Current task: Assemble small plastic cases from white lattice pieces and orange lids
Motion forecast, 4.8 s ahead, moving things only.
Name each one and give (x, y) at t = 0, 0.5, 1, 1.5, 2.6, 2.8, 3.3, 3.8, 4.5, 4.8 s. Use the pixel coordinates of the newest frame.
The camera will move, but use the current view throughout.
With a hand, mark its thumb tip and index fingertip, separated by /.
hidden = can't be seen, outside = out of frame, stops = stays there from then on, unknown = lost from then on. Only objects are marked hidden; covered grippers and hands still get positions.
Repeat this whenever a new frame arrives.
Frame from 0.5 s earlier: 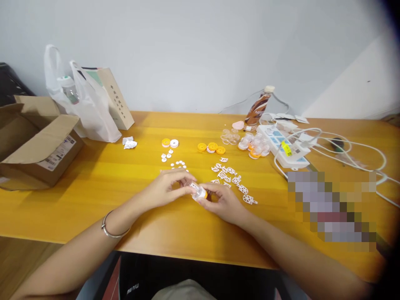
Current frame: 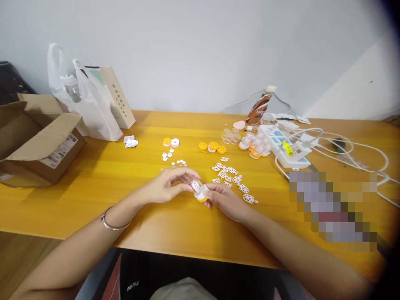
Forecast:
left hand: (192, 187)/(201, 179) (194, 190)/(202, 183) (192, 190)/(202, 181) (199, 187)/(194, 186) (197, 189)/(200, 181) (196, 190)/(204, 186) (196, 190)/(204, 185) (200, 182)/(203, 179) (193, 182)/(200, 173) (194, 186)/(201, 178)
right hand: (202, 193)/(201, 200) (202, 191)/(201, 201) (203, 193)/(201, 201) (198, 196)/(196, 193) (201, 198)/(199, 199) (206, 193)/(204, 202) (203, 192)/(200, 202) (208, 184)/(203, 196) (207, 187)/(201, 196) (206, 190)/(202, 197)

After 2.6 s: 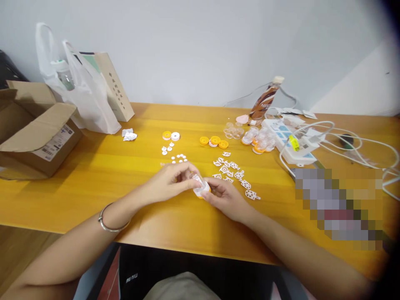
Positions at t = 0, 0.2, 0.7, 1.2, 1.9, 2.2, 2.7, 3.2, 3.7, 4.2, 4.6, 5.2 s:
white and orange case base: (202, 189) (207, 194) (203, 194) (207, 188) (205, 188) (205, 188) (206, 191) (206, 177) (209, 182) (207, 180) (200, 176) (256, 146)
clear plastic dome cover: (197, 181) (200, 184) (198, 184) (202, 178) (201, 178) (199, 179) (200, 184) (197, 170) (197, 174) (197, 173) (198, 173) (253, 139)
left hand: (198, 184)/(202, 175) (197, 185)/(206, 180) (197, 185)/(205, 180) (201, 177)/(205, 173) (194, 176)/(202, 167) (194, 180)/(202, 172) (200, 183)/(206, 179) (203, 185)/(202, 174) (207, 188)/(207, 176) (206, 185)/(206, 175) (202, 184)/(199, 172) (202, 200)/(202, 165)
right hand: (202, 193)/(200, 194) (208, 188)/(205, 198) (205, 187)/(201, 198) (210, 179)/(204, 191) (209, 181)/(202, 192) (207, 185)/(203, 192) (206, 186)/(201, 193) (209, 179)/(202, 186) (215, 172)/(203, 185) (216, 176)/(203, 186) (206, 180)/(200, 172) (246, 147)/(254, 149)

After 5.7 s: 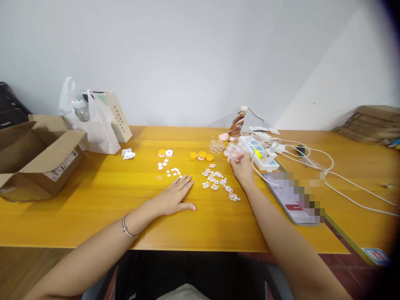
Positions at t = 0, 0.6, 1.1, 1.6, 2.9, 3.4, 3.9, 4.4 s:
small white disc: (160, 164) (160, 164) (160, 164) (184, 194) (184, 194) hidden hidden hidden
white round case housing: (169, 152) (169, 152) (169, 152) (169, 152) (184, 180) (184, 193) stops
left hand: (194, 209)/(194, 181) (174, 169)/(177, 166) (165, 164)/(165, 165) (185, 186)/(184, 184) (183, 184)/(186, 177) (173, 181)/(177, 174) (159, 176)/(160, 176) (170, 170)/(169, 172)
right hand: (231, 159)/(237, 157) (223, 162)/(233, 171) (219, 164)/(229, 172) (218, 164)/(228, 172) (211, 169)/(223, 177) (209, 170)/(222, 178) (209, 170)/(221, 178) (199, 175)/(204, 181)

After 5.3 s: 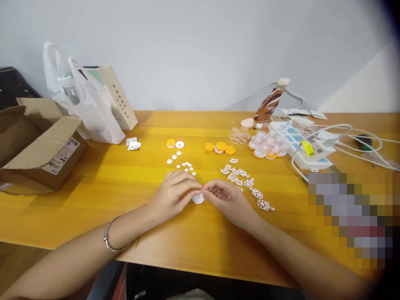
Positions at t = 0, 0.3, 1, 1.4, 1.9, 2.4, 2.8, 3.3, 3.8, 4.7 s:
tiny white gear: (178, 167) (178, 167) (178, 167) (178, 167) (178, 167) (178, 167) (178, 167) (179, 172) (180, 174) (197, 193)
left hand: (196, 192)/(202, 190) (195, 194)/(201, 192) (191, 187)/(193, 186) (198, 197)/(199, 196) (198, 197)/(201, 194) (195, 199)/(203, 198) (195, 203)/(199, 202) (181, 173)/(181, 170) (178, 175)/(180, 176) (192, 198)/(198, 200)
right hand: (203, 192)/(203, 194) (203, 193)/(201, 196) (205, 205)/(205, 189) (202, 204)/(200, 190) (201, 203)/(201, 191) (202, 201)/(197, 196) (204, 204)/(193, 199) (201, 202)/(200, 198) (200, 204)/(199, 193) (200, 205)/(200, 193)

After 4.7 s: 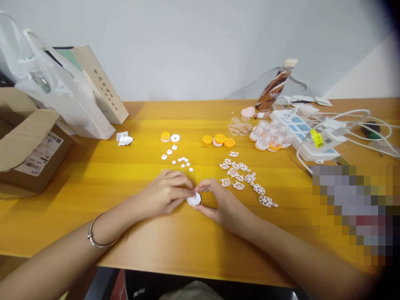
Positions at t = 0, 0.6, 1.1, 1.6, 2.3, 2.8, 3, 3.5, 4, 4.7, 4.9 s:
tiny white gear: (174, 163) (174, 163) (175, 163) (180, 172) (192, 197) (192, 196) (192, 197) hidden hidden hidden hidden
left hand: (188, 197)/(195, 199) (182, 194)/(191, 192) (175, 164)/(177, 162) (177, 175)/(180, 175) (185, 203)/(188, 203) (185, 204)/(186, 203) (185, 204)/(185, 203) (184, 201)/(187, 200) (195, 197)/(198, 195) (191, 193)/(194, 190) (192, 193)/(195, 191)
right hand: (197, 205)/(197, 191) (198, 204)/(196, 192) (201, 205)/(193, 189) (200, 203)/(195, 191) (199, 204)/(196, 193) (198, 204)/(195, 198) (198, 204)/(197, 203) (197, 204)/(195, 197) (198, 203)/(197, 189) stops

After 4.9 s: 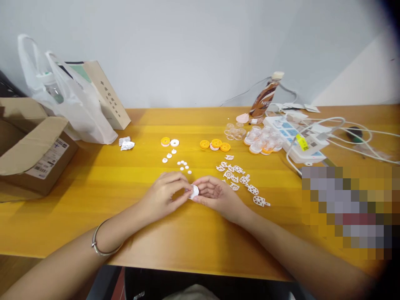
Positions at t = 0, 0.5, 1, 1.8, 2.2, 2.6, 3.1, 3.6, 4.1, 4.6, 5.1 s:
white round case housing: (194, 192) (194, 190) (199, 180) (200, 179) (202, 183) (200, 184) (199, 189) (198, 191) (195, 195) (197, 195) (197, 191)
round orange lid: (204, 144) (206, 144) (189, 157) (190, 177) (196, 181) (197, 184) (196, 189) (196, 190) (193, 195) (195, 196) (191, 187)
left hand: (191, 193)/(194, 191) (202, 150)/(207, 138) (191, 153)/(195, 145) (188, 176)/(195, 168) (195, 189)/(199, 174) (197, 194)/(200, 176) (197, 199)/(203, 182) (195, 194)/(204, 182) (190, 200)/(203, 189) (190, 199)/(205, 190) (189, 194)/(199, 180)
right hand: (194, 200)/(194, 187) (196, 198)/(196, 184) (202, 188)/(202, 176) (203, 188)/(201, 175) (202, 191)/(199, 178) (204, 193)/(200, 180) (200, 197)/(202, 180) (198, 199)/(194, 185) (195, 205)/(190, 192) (195, 204)/(191, 189) (197, 201)/(195, 186)

